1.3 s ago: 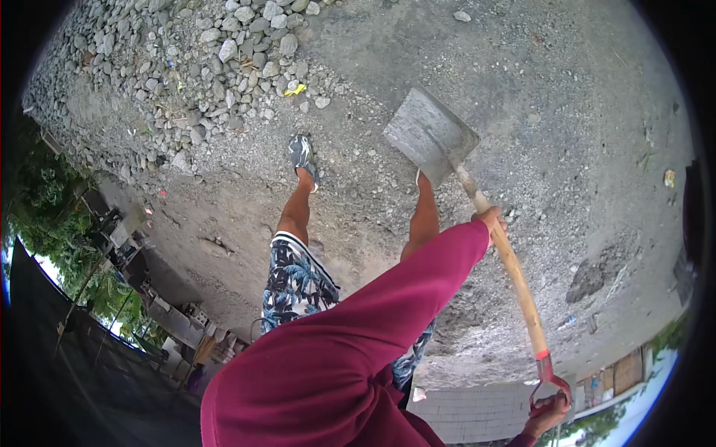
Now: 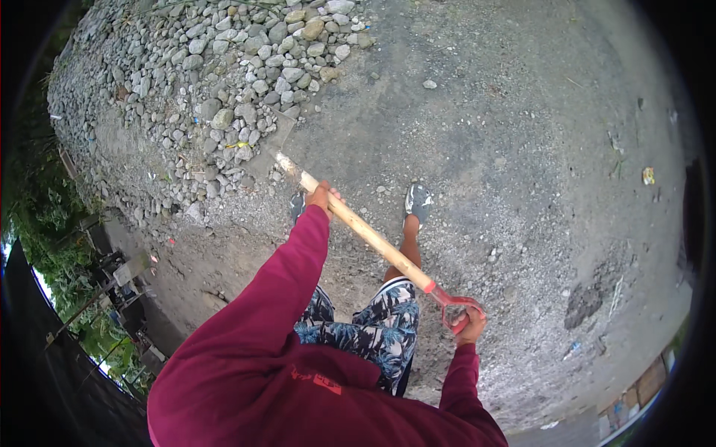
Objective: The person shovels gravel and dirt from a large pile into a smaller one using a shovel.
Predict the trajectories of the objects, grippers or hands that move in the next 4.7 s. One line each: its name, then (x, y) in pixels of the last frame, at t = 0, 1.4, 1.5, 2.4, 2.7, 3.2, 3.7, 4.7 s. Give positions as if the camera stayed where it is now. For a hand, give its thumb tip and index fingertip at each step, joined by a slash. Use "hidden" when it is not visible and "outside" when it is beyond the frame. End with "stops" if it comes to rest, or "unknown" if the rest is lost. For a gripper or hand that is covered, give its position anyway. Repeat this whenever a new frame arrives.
shovel with wooden shaft and red D-grip: (339, 209) (149, 173) (190, 228) (265, 266) (264, 291) (248, 232) (263, 154) (277, 117)
left hand: (327, 183)/(327, 186) (191, 138)/(208, 129) (234, 203)/(252, 197) (327, 252)/(336, 240) (310, 295)/(319, 285) (264, 242)/(269, 233) (263, 125)/(267, 118) (281, 77)/(283, 71)
right hand: (471, 307)/(467, 309) (40, 208)/(43, 180) (60, 225)/(64, 186) (121, 243)/(121, 235) (126, 203)/(143, 200) (132, 82)/(147, 75) (136, 46)/(159, 41) (214, 14)/(225, 26)

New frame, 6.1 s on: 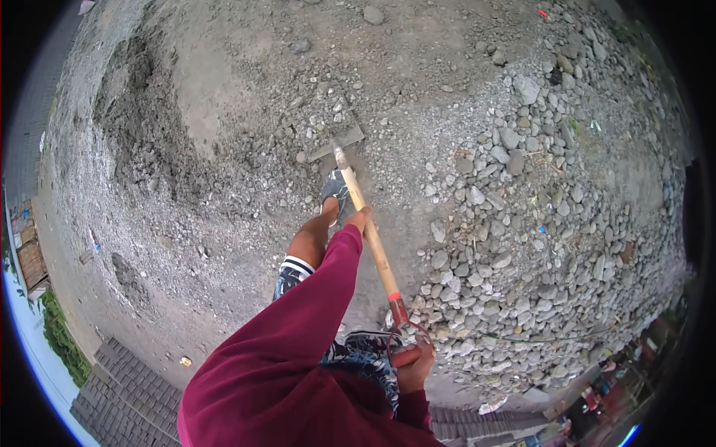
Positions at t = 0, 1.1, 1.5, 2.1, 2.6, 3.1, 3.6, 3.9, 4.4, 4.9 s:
shovel with wooden shaft and red D-grip: (360, 206) (349, 206) (392, 259) hidden outside (236, 347) (330, 387) (385, 380) (418, 366) (431, 358)
left hand: (371, 208)/(371, 215) (369, 217)/(366, 219) (405, 284)/(401, 287) outside outside/(373, 7) (227, 271)/(238, 264) (337, 339)/(338, 341) (398, 363)/(396, 365) (419, 368)/(415, 369) (433, 360)/(430, 361)
right hand: (422, 340)/(422, 338) (411, 390)/(409, 385) (372, 428)/(370, 424) (570, 13)/(554, 7) unknown

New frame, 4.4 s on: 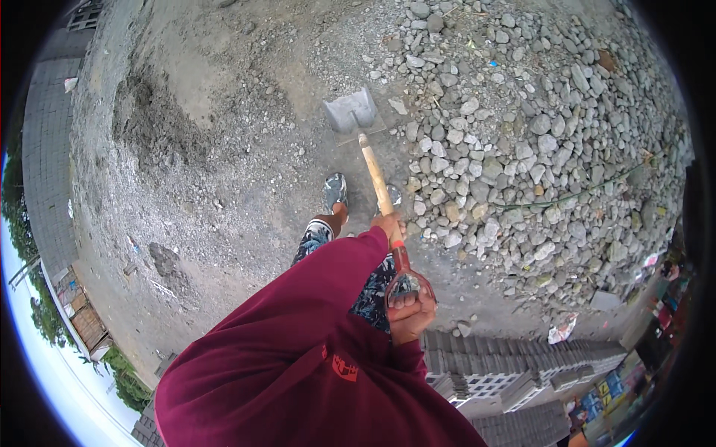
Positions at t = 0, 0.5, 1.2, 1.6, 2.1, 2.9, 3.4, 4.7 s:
shovel with wooden shaft and red D-grip: (380, 190) (393, 180) (364, 144) (369, 119) (351, 109) (330, 47) (311, 44) outside
left hand: (401, 212)/(400, 218) (417, 204)/(416, 208) (388, 171)/(388, 176) (390, 141)/(390, 147) (370, 131)/(371, 137) (346, 65)/(347, 72) (318, 38)/(318, 41) outside
right hand: (427, 292)/(418, 292) (461, 270)/(447, 263) (412, 229)/(403, 231) (429, 196)/(419, 197) (400, 178)/(391, 180) (368, 95)/(365, 94) (370, 97)/(369, 102) (266, 10)/(263, 13)

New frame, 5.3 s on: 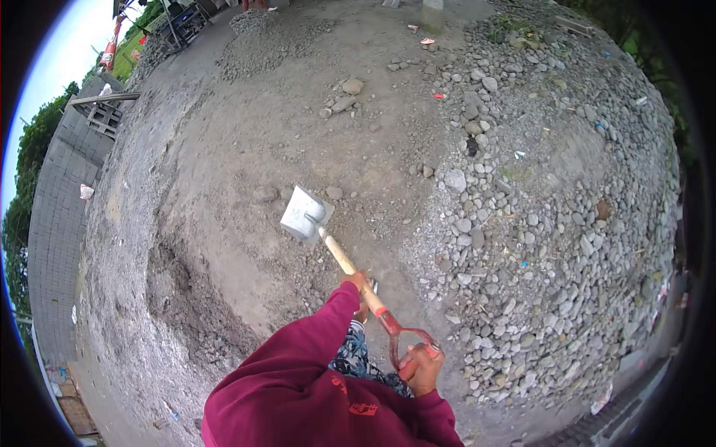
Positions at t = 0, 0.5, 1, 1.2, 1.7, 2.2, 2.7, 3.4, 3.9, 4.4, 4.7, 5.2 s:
shovel with wooden shaft and red D-grip: (351, 272) (418, 396) (438, 386) (439, 388) (440, 344) (435, 322) (421, 301) (425, 268) (402, 254) (410, 286) (412, 306) (308, 43)
left hand: (365, 274)/(365, 277) (425, 402)/(421, 403) (434, 397)/(432, 399) (437, 401)/(435, 403) (436, 361)/(436, 363) (438, 341)/(436, 343) (428, 310)/(428, 312) (428, 259)/(426, 265) (399, 244)/(398, 248) (415, 279)/(413, 285) (422, 303)/(419, 307) (308, 61)/(307, 69)
right hand: (412, 351)/(417, 342) outside outside outside (463, 408)/(458, 398) (462, 387)/(462, 376) (447, 357)/(450, 345) (476, 334)/(473, 335) (451, 342)/(448, 340) (458, 397)/(457, 394) (447, 433)/(445, 431) (324, 68)/(323, 71)

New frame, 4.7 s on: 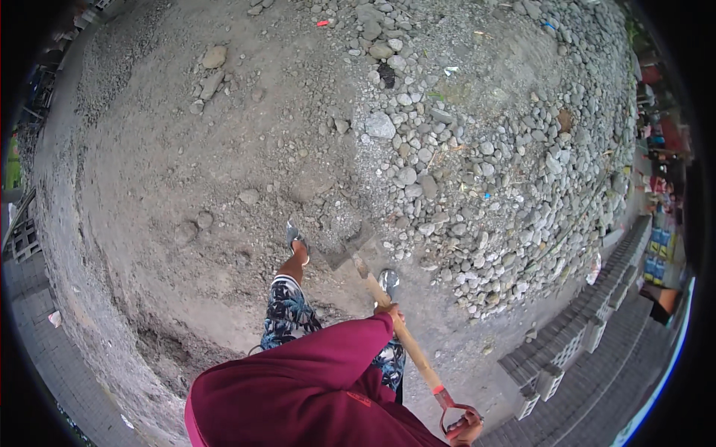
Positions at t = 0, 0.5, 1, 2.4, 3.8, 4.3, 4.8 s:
shovel with wooden shaft and red D-grip: (389, 310) (100, 98) (206, 265) (238, 282) (141, 171) (129, 243) (102, 147)
left hand: (397, 299)/(396, 304) (123, 103)/(128, 111) (221, 248)/(230, 249) (256, 247)/(267, 245) (168, 161)/(181, 153) (157, 240)/(164, 237) (141, 126)/(145, 125)
right hand: (468, 412)/(466, 409) (116, 172)/(122, 167) (192, 300)/(200, 265) (283, 385)/(275, 337) (93, 98)/(99, 94) (87, 191)/(94, 187) (50, 163)/(50, 145)

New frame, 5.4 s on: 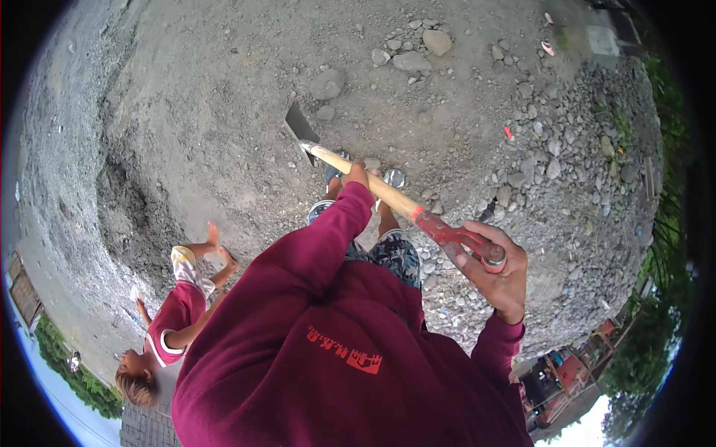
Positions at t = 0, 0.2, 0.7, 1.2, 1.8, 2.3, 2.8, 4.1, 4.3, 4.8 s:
shovel with wooden shaft and red D-grip: (367, 182) (372, 146) (438, 118) (383, 225) (469, 239) (452, 252) (426, 317) (391, 293) (375, 311) (379, 286)
left hand: (365, 160)/(369, 167) (369, 127)/(372, 132) (428, 93)/(426, 98) (361, 197)/(364, 200) (435, 193)/(426, 197) (432, 217)/(423, 224) (422, 265)/(419, 266) (384, 281)/(377, 276) (361, 313)/(359, 306) (371, 269)/(364, 267)
right hand: (465, 259)/(475, 225) (449, 231)/(456, 193) (475, 300)/(511, 257) (452, 321)/(472, 295) (499, 339)/(517, 317) (455, 319)/(471, 304) (417, 401)/(436, 389) (381, 365)/(382, 357) (378, 395)/(378, 388) (387, 353)/(385, 343)

